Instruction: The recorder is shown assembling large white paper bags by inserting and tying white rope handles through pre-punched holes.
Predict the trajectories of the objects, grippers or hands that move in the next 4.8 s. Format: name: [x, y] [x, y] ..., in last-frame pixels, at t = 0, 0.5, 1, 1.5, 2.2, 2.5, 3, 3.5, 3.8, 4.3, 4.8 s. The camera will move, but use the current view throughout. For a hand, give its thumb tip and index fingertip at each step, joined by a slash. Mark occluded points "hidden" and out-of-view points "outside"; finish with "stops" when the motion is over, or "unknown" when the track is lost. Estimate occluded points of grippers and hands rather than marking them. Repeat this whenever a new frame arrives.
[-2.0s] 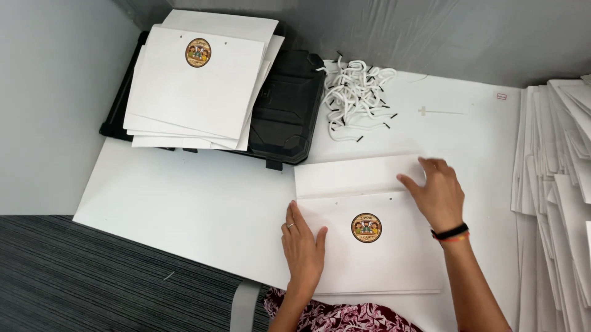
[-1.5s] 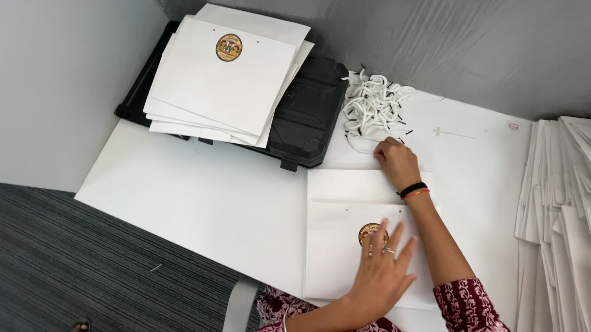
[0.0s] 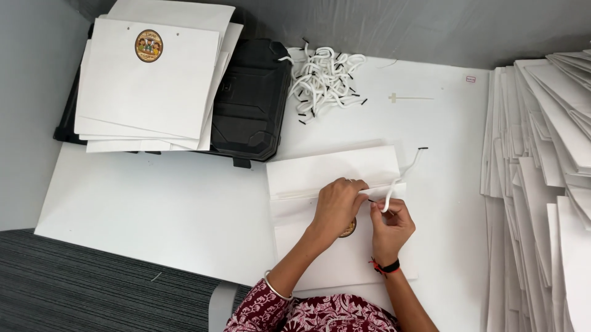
white rope handle with black tips: [397, 180] [396, 181] [390, 181] [398, 182] [337, 214] [324, 229] [329, 235] [323, 236] [321, 239] [324, 242] [328, 240]
left hand: [364, 196]/[362, 189] [361, 195]/[367, 190] [363, 203]/[369, 195] [381, 190]/[379, 181] [330, 212]/[334, 232] [287, 214]/[291, 240] [314, 217]/[316, 235] [312, 209]/[308, 226] [313, 209]/[308, 227] [311, 210]/[312, 233] [315, 212]/[315, 235]
right hand: [374, 204]/[378, 206] [372, 206]/[373, 204] [367, 204]/[370, 205] [379, 204]/[379, 202] [352, 208]/[356, 216] [358, 212]/[362, 208] [323, 201]/[318, 192] [319, 221]/[314, 206] [319, 220]/[317, 208] [319, 221]/[315, 211] [319, 217]/[318, 214]

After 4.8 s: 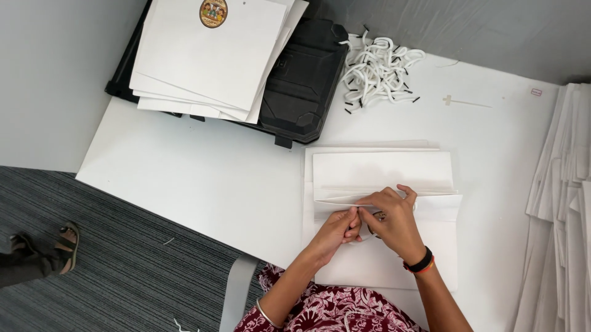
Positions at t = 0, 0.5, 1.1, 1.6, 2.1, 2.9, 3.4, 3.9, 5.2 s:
white paper bag with round logo: [383, 219] [386, 217] [389, 204] [384, 204] [385, 219] [399, 202] [418, 206] [416, 211] [398, 183]
white rope handle with black tips: [364, 236] [359, 234] [366, 221] [360, 222] [354, 225] [359, 230] [395, 218] hidden hidden
left hand: [354, 205]/[349, 228] [354, 207]/[358, 230] [355, 201]/[358, 219] [349, 198]/[359, 213] [354, 207]/[356, 223] [364, 230]/[374, 227] [419, 225]/[391, 180] [419, 215]/[404, 177] [381, 204]/[383, 204]
right hand: [359, 211]/[358, 207] [370, 217]/[363, 214] [373, 221]/[360, 197] [400, 194]/[395, 185] [379, 204]/[378, 184] [409, 186]/[419, 179] [426, 220]/[429, 208] [415, 244]/[412, 218] [427, 99]/[422, 98]

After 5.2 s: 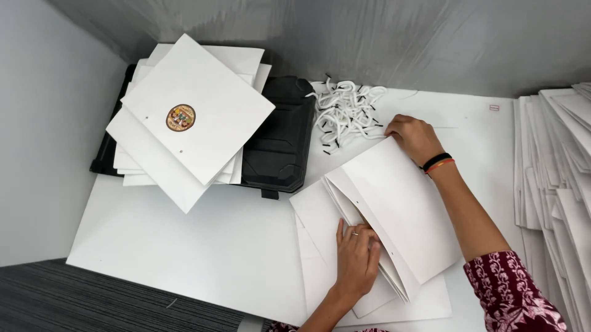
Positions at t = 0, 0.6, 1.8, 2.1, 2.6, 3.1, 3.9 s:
white rope handle with black tips: [368, 135] [379, 187] [407, 215] [400, 206] [396, 230] [402, 226] [398, 228]
left hand: [372, 240]/[374, 239] [386, 252]/[376, 240] [366, 256]/[357, 259] [359, 229]/[355, 223] [352, 215]/[345, 196] [351, 217]/[348, 202] [356, 218]/[354, 209]
right hand: [394, 133]/[389, 133] [403, 234]/[403, 233] [411, 178]/[402, 169] [397, 169]/[388, 167] [375, 199]/[367, 193] [379, 216]/[376, 204] [364, 208]/[358, 203]

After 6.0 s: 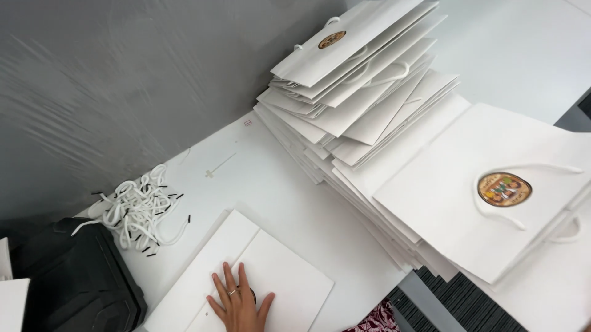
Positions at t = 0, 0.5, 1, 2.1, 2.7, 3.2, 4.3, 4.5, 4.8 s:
white paper bag with round logo: [489, 189] [401, 189] hidden hidden hidden hidden hidden hidden hidden
white paper bag with round logo: [245, 290] [242, 301] [232, 295] [224, 315] [228, 310] [228, 310] [220, 314] [228, 307] [230, 307]
white rope handle with black tips: [166, 242] [166, 242] [160, 242] [204, 240] [202, 242] [204, 244] [219, 252] [221, 300] [221, 327]
left hand: [272, 297]/[242, 271] [272, 291]/[216, 282] [264, 282]/[217, 278] [211, 281]/[212, 274] [230, 269]/[225, 263] [211, 258]/[223, 256] [213, 276]/[222, 280] [207, 320]/outside outside
right hand: [572, 241]/outside [400, 188]/[409, 183] [170, 237]/[162, 232] [235, 272]/[234, 260] [232, 277]/[230, 269] [226, 285]/[217, 277] [239, 261]/[233, 266] [241, 257]/[232, 263] [241, 257]/[233, 262]

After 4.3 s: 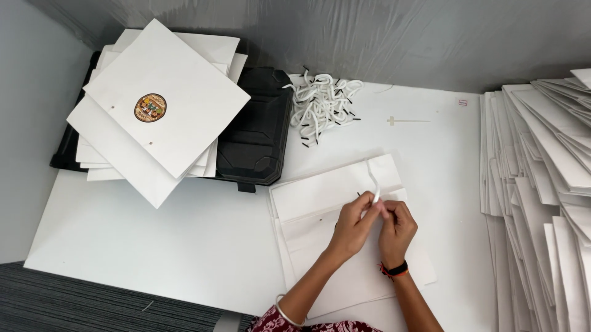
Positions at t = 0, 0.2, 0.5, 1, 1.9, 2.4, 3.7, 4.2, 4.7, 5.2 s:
white paper bag with round logo: [351, 231] [352, 230] [351, 231] [351, 229] [358, 233] [358, 233] [359, 236] [359, 225] [345, 219] [343, 221]
white rope handle with black tips: [375, 184] [360, 222] [344, 240] [346, 234] [333, 255] [333, 255] [348, 240] [339, 256] [329, 273] [329, 273]
left hand: [382, 203]/[380, 211] [358, 231]/[358, 250] [321, 265]/[317, 287] [334, 249]/[340, 261] [320, 214]/[320, 214] [322, 218]/[325, 219] [351, 224]/[342, 217] [366, 223]/[368, 215] [368, 229]/[371, 214] [365, 227]/[371, 206]
right hand: [389, 207]/[381, 206] [393, 205]/[383, 203] [391, 205]/[382, 202] [357, 226]/[355, 215] [327, 229]/[331, 229] [327, 232]/[332, 234] [338, 257]/[338, 249] [346, 264]/[349, 260] [356, 124]/[351, 117] [350, 120]/[348, 114]

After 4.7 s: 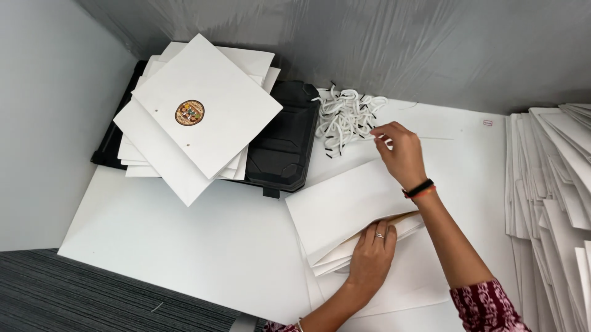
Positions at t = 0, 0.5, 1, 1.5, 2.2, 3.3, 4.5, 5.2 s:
white paper bag with round logo: [362, 231] [360, 233] [363, 233] [364, 232] [365, 234] [388, 267] [365, 249] [366, 249]
white rope handle with black tips: [360, 132] [358, 132] [375, 178] [382, 196] [381, 200] [433, 222] [394, 257] [387, 255]
left hand: [385, 242]/[389, 227] [382, 240]/[389, 220] [405, 259]/[407, 252] [404, 260]/[405, 254] [410, 269]/[408, 257] [421, 302]/[415, 287] [329, 267]/[326, 263] [331, 268]/[326, 265]
right hand: [378, 138]/[374, 131] [373, 134]/[370, 128] [401, 222]/[399, 219] [408, 247]/[409, 246] [410, 249]/[407, 251] [432, 175]/[418, 173] [344, 261]/[335, 260] [333, 261]/[330, 259]

